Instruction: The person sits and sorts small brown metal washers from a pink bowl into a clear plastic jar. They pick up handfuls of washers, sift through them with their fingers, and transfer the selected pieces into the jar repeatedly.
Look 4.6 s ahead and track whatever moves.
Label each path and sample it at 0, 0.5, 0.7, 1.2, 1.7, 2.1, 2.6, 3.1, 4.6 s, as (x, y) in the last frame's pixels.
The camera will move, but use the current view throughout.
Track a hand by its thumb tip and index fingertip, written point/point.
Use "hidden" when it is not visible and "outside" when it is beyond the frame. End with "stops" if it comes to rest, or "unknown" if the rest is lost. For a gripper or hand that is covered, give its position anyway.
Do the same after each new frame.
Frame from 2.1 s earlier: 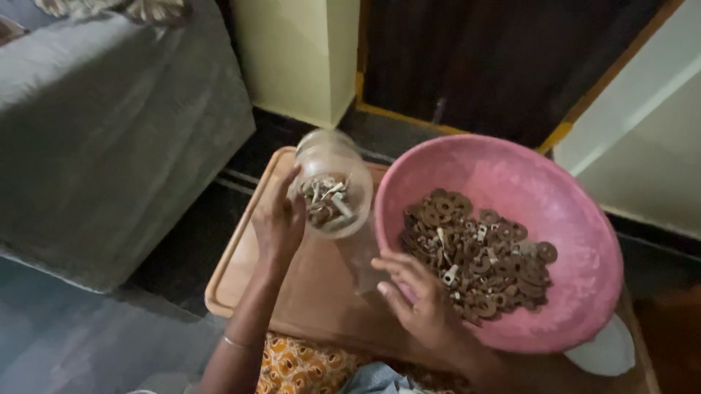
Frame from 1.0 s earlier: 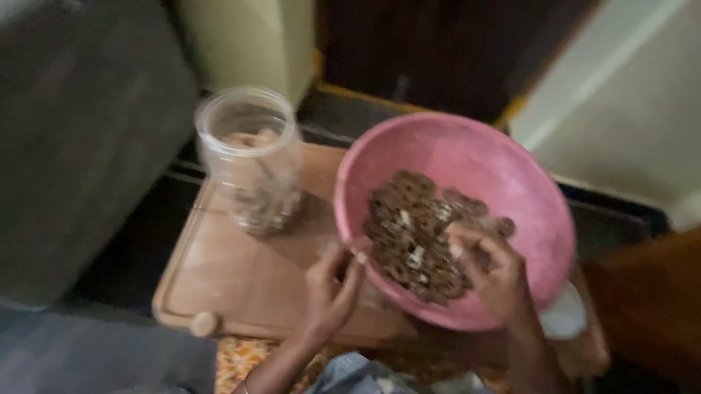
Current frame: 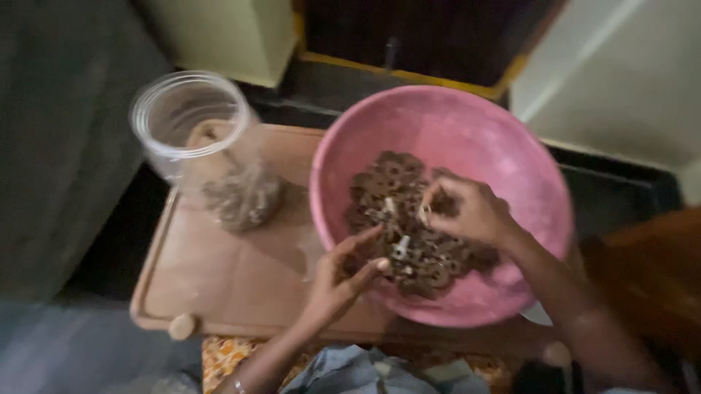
small silver metal piece: (425, 212) (207, 122) hidden hidden hidden hidden hidden hidden hidden
tapered silver piece with a hole: (402, 248) (402, 248) (402, 248) (402, 248) (397, 239) (383, 248) hidden hidden hidden
left hand: (382, 266)/(382, 236) (195, 172)/(195, 148) (176, 103)/(186, 93) (352, 287)/(364, 273) (372, 270)/(377, 246) (371, 268)/(371, 240) (229, 189)/(222, 179) (268, 217)/(269, 202) (183, 110)/(176, 85)
right hand: (429, 220)/(429, 208) (410, 214)/(406, 195) (420, 210)/(418, 196) (415, 238)/(408, 227) (407, 242)/(403, 234) (399, 253)/(395, 241) (382, 199)/(375, 185) (393, 210)/(394, 203) (420, 232)/(410, 220)

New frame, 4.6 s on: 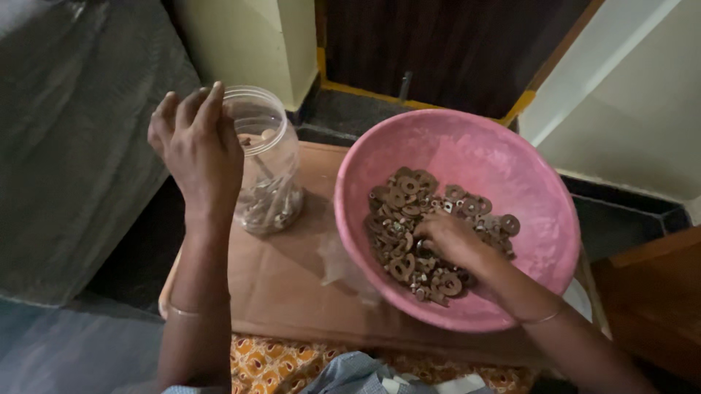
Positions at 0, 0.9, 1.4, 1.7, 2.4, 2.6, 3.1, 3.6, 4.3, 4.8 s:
pink bowl of washers: (457, 220) (457, 220) (457, 220) (430, 202) (392, 204) (398, 213) stops
left hand: (224, 114)/(221, 91) (287, 199)/(281, 182) (293, 218)/(296, 197) (359, 296)/(351, 258) (332, 310)/(322, 280) (334, 303)/(326, 286) (377, 300)/(370, 296) (381, 298)/(372, 290) (391, 296)/(378, 282) (393, 292)/(382, 272)
right hand: (428, 245)/(419, 234) (416, 234)/(418, 224) (473, 213)/(463, 209) (491, 218)/(489, 211) (441, 235)/(434, 228) (431, 260)/(431, 249) (465, 293)/(459, 275) (470, 216)/(470, 207) (457, 264)/(453, 254) (441, 274)/(435, 256)

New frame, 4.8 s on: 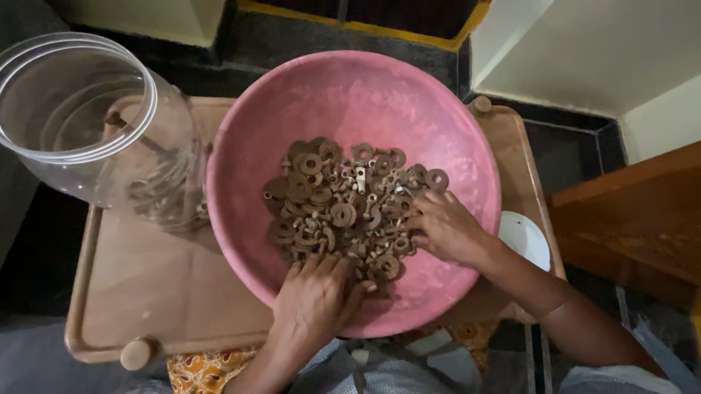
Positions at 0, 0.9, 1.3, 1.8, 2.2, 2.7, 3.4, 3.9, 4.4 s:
rectangular silver metal block: (360, 178) (360, 178) (360, 178) (360, 178) (360, 178) (342, 199) (316, 228) (314, 223) (319, 220)
left hand: (364, 287)/(348, 264) (365, 293)/(365, 259) (288, 237)/(291, 193) (297, 235)/(310, 206) (316, 253)/(314, 235) (319, 248)/(312, 235) (313, 252)/(299, 249) (316, 251)/(298, 252) (317, 250)/(303, 247)
right hand: (412, 247)/(405, 228) (373, 281)/(377, 267) (373, 254)/(371, 246) (403, 220)/(399, 211) (385, 185)/(368, 179) (369, 191)/(351, 169) (387, 187)/(385, 180) (413, 207)/(414, 199) (411, 207)/(416, 188)

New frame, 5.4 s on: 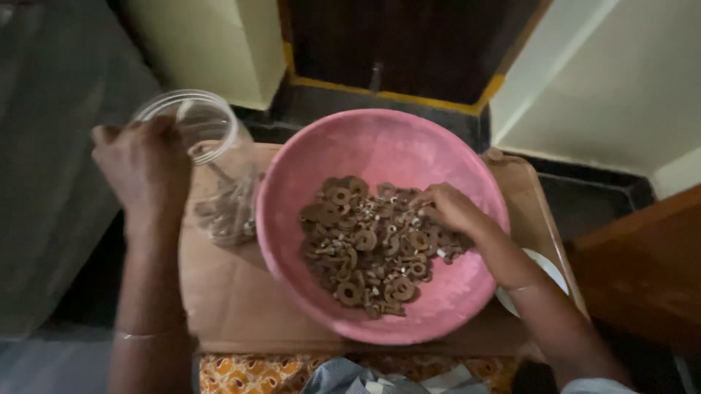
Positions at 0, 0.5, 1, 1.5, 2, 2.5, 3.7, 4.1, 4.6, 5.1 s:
bolt with washer and silver nut: hidden hidden (392, 231) (379, 267) (370, 240) (352, 248) (381, 243) (360, 254) (365, 267) (366, 272)
left hand: (172, 129)/(173, 122) (305, 278)/(311, 261) (357, 279)/(361, 261) (374, 268)/(385, 246) (356, 255)/(369, 231) (359, 266)/(357, 235) (364, 266)/(358, 229) (361, 275)/(355, 239) (364, 281)/(369, 254) (365, 283)/(371, 254)
right hand: (421, 212)/(412, 205) (420, 210)/(414, 207) (404, 233)/(403, 228) (391, 274)/(391, 251) (388, 241)/(395, 229) (372, 255)/(367, 233) (387, 271)/(397, 253) (383, 281)/(395, 263) (379, 274)/(363, 247) (372, 273)/(375, 231)

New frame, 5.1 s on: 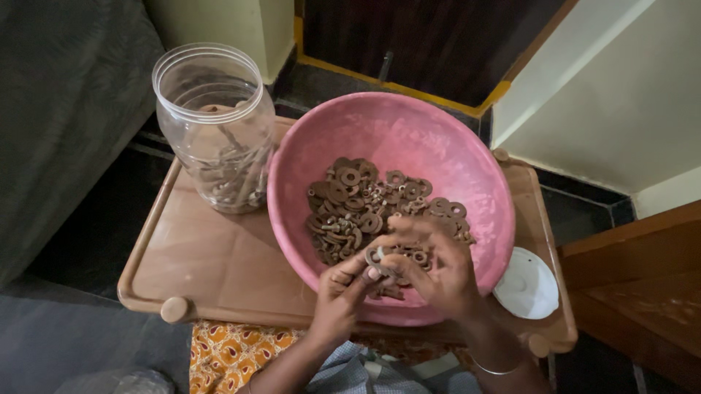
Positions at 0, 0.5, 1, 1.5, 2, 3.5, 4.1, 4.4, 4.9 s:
left hand: (376, 270)/(383, 242) (375, 267)/(380, 238) (373, 267)/(376, 237) (373, 268)/(378, 238) (373, 269)/(376, 239) (370, 270)/(358, 245) (371, 269)/(373, 257) stops
right hand: (390, 260)/(395, 218) (384, 260)/(383, 225) (385, 259)/(388, 240) (377, 267)/(392, 239) (381, 274)/(389, 235) (384, 261)/(392, 244) (388, 262)/(389, 239) (382, 261)/(393, 243) (388, 258)/(389, 245)

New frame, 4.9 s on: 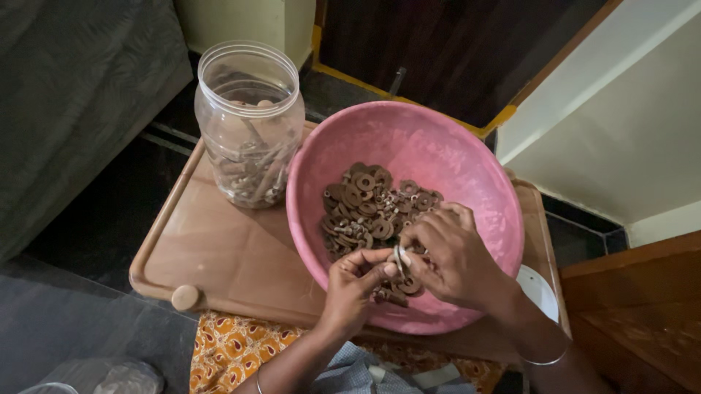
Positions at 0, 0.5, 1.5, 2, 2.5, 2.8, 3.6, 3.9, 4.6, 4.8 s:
left hand: (392, 265)/(395, 255) (388, 264)/(393, 253) (392, 264)/(394, 253) (396, 267)/(396, 255) (394, 264)/(394, 253) (393, 265)/(395, 254) (390, 263)/(391, 253) (389, 263)/(373, 235) (386, 263)/(363, 237) (389, 265)/(364, 239)
right hand: (410, 255)/(411, 242) (407, 262)/(398, 244) (398, 247)/(410, 235) (398, 247)/(408, 234) (401, 248)/(410, 234) (406, 255)/(405, 243) (411, 249)/(407, 235) (397, 248)/(404, 239) (405, 245)/(396, 235) (398, 249)/(402, 239)

